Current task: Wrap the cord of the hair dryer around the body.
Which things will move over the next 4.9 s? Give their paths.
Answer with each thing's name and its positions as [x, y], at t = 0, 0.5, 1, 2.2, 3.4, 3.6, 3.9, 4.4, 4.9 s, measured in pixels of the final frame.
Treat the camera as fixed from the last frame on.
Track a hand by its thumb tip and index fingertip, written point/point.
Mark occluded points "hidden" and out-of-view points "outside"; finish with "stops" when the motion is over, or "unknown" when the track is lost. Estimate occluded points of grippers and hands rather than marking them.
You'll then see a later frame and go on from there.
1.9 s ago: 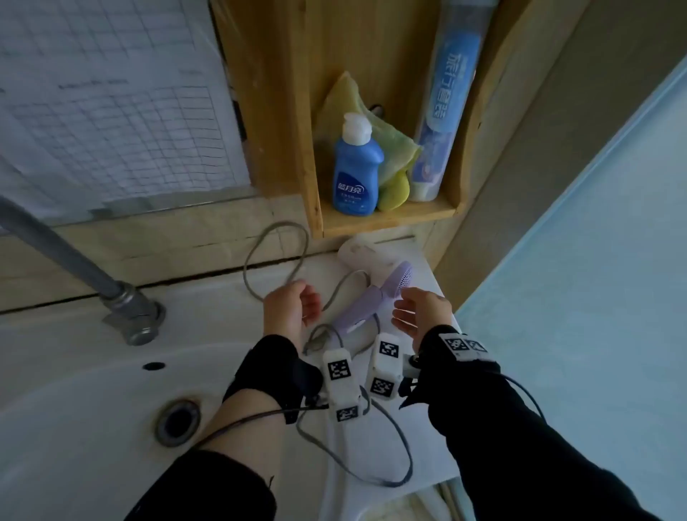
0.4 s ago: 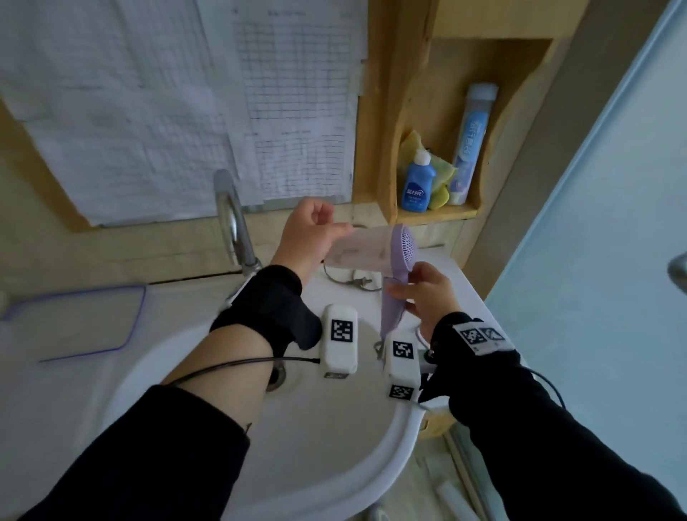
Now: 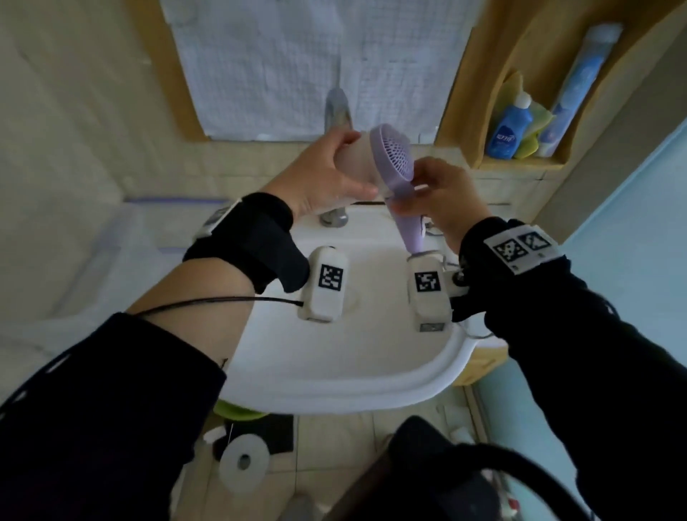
purple and white hair dryer with cord: [386, 170] [244, 232] [207, 242] [201, 217] [198, 222] [206, 213] [209, 212] [224, 245] [242, 261]
left hand: [379, 191]/[365, 143] [256, 245]/[233, 213] [213, 257]/[193, 226] [190, 228]/[211, 230] [166, 247]/[204, 227] [183, 234]/[214, 218] [209, 224]/[205, 205] [233, 258]/[212, 232] [229, 284]/[237, 239]
right hand: [386, 210]/[395, 184] [302, 262]/[295, 230] [316, 263]/[302, 246] [262, 239]/[273, 227] [300, 209]/[305, 215] [288, 220]/[290, 235] [274, 270]/[282, 279] [277, 265]/[291, 262] [290, 248]/[300, 232]

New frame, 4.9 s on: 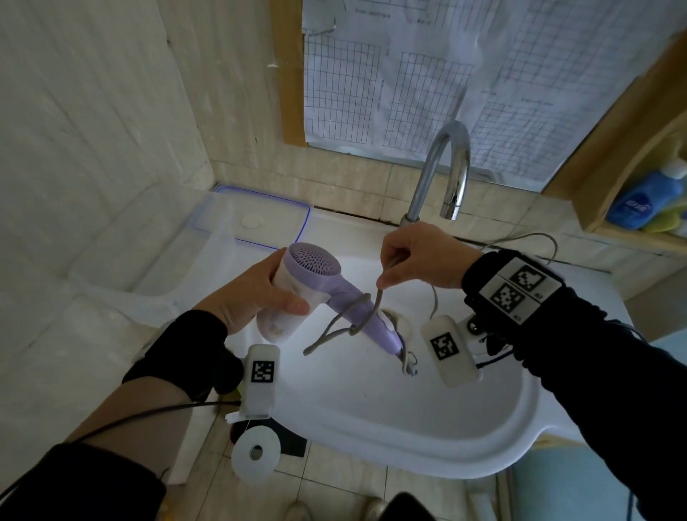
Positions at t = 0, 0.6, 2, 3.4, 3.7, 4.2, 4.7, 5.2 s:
purple and white hair dryer with cord: [324, 288] [319, 279] [326, 263] [328, 240] [330, 233] [317, 259] [326, 296] [324, 300]
left hand: [308, 310]/[322, 261] [283, 297]/[314, 272] [327, 292]/[307, 239] [304, 272]/[334, 251] [331, 262]/[334, 227] [321, 284]/[301, 239] [319, 325]/[318, 264] [290, 329]/[326, 283]
right hand: [374, 285]/[390, 273] [386, 259]/[377, 268] [381, 311]/[372, 303] [382, 246]/[376, 265] [353, 284]/[354, 307] [354, 319]/[357, 323] [385, 296]/[389, 306] [394, 291]/[395, 289]

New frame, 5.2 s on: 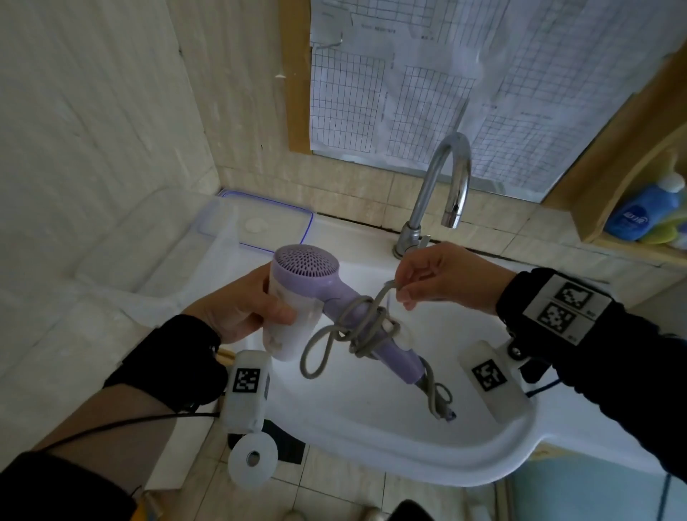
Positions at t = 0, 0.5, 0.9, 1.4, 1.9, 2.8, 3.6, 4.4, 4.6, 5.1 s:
purple and white hair dryer with cord: [327, 303] [324, 242] [330, 215] [324, 283] [331, 308] [328, 252] [307, 219] [322, 286] [323, 280] [312, 253]
left hand: [295, 331]/[329, 287] [299, 263]/[324, 237] [331, 244]/[324, 202] [321, 311]/[306, 257] [319, 335]/[324, 279] [315, 280]/[336, 240] [322, 248]/[285, 200] [307, 313]/[322, 253] [307, 311]/[328, 252] [288, 270]/[313, 238]
right hand: [395, 296]/[397, 294] [389, 277]/[378, 283] [347, 319]/[353, 324] [367, 334]/[374, 341] [389, 289]/[396, 288] [418, 264]/[409, 273] [364, 307]/[352, 304] [392, 266]/[403, 263] [396, 267]/[402, 269] [394, 289]/[382, 291]

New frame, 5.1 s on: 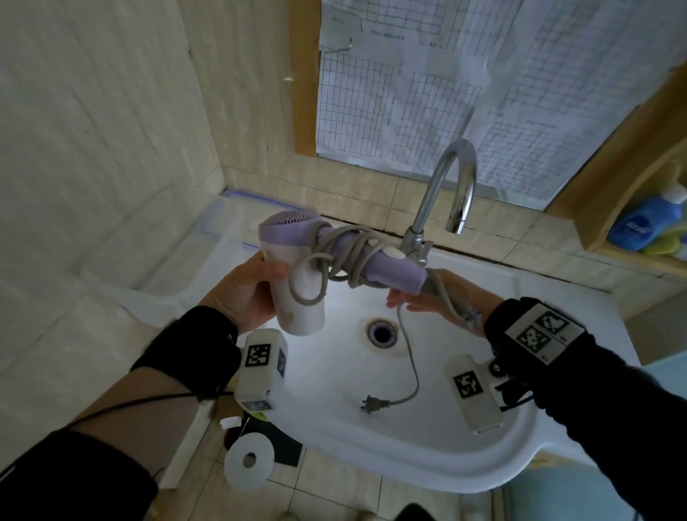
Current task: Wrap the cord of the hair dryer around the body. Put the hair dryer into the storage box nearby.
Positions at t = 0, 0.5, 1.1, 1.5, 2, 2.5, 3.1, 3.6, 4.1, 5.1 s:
purple and white hair dryer with cord: [318, 256] [338, 228] [329, 260] [330, 290] [314, 269] [311, 226] [326, 293] [324, 301] [319, 277] [241, 230]
left hand: [294, 272]/[319, 241] [342, 249]/[324, 213] [332, 288]/[310, 233] [316, 316]/[325, 256] [300, 295]/[320, 255] [316, 246]/[306, 210] [327, 317]/[318, 267] [306, 329]/[325, 275] [297, 299]/[323, 259] [236, 243]/[230, 214]
right hand: [398, 293]/[385, 295] [354, 322]/[342, 316] [382, 289]/[382, 296] [398, 278]/[401, 276] [420, 296]/[417, 295] [365, 316]/[369, 324] [375, 293]/[378, 296] [404, 275]/[391, 274] [401, 279]/[389, 280] [265, 223]/[260, 218]

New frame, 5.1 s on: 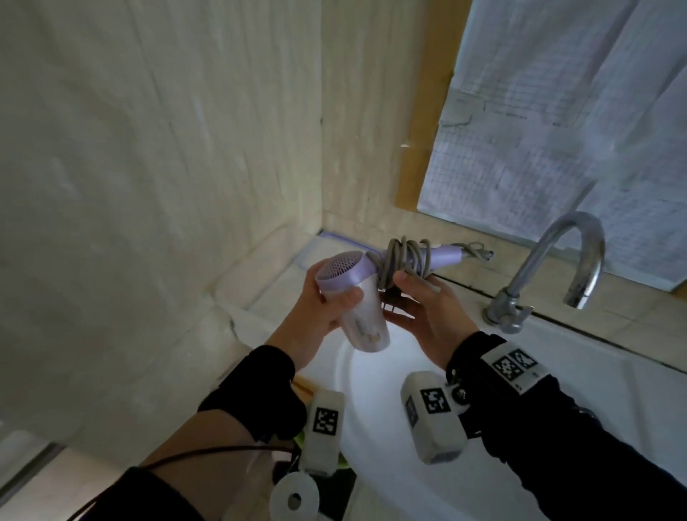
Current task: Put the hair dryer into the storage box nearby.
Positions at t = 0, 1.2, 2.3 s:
purple and white hair dryer with cord: [370, 279] [269, 229] [268, 236]
left hand: [371, 292]/[357, 263] [263, 289]/[271, 293] [256, 270]/[253, 276]
right hand: [394, 276]/[387, 271] [267, 267]/[274, 277] [278, 280]/[290, 284]

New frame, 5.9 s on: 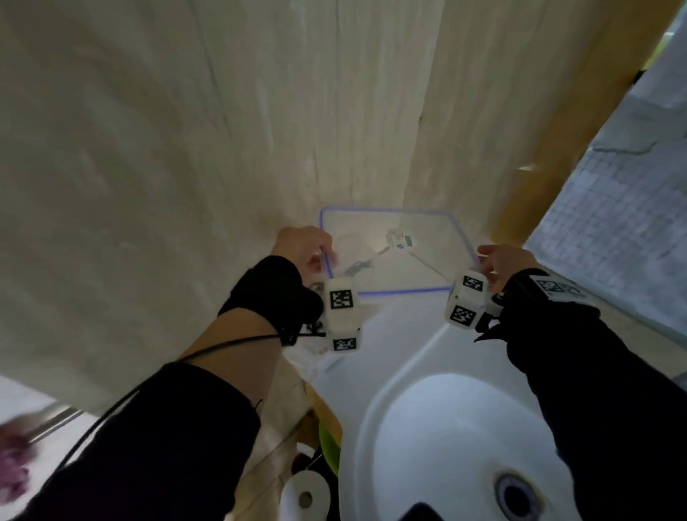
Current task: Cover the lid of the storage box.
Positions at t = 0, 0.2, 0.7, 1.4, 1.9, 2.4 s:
clear lid with blue rim: [397, 250] [370, 263] [340, 285] [340, 290] stops
left hand: [327, 258]/[335, 251] [309, 284]/[309, 280] [288, 310]/[279, 316] [293, 312]/[292, 316] [301, 306]/[301, 312] [298, 309]/[298, 314]
right hand: [477, 267]/[481, 253] [448, 262]/[448, 249] [407, 268]/[403, 253] [395, 262]/[396, 257] [398, 258]/[401, 254] [403, 256]/[410, 260]

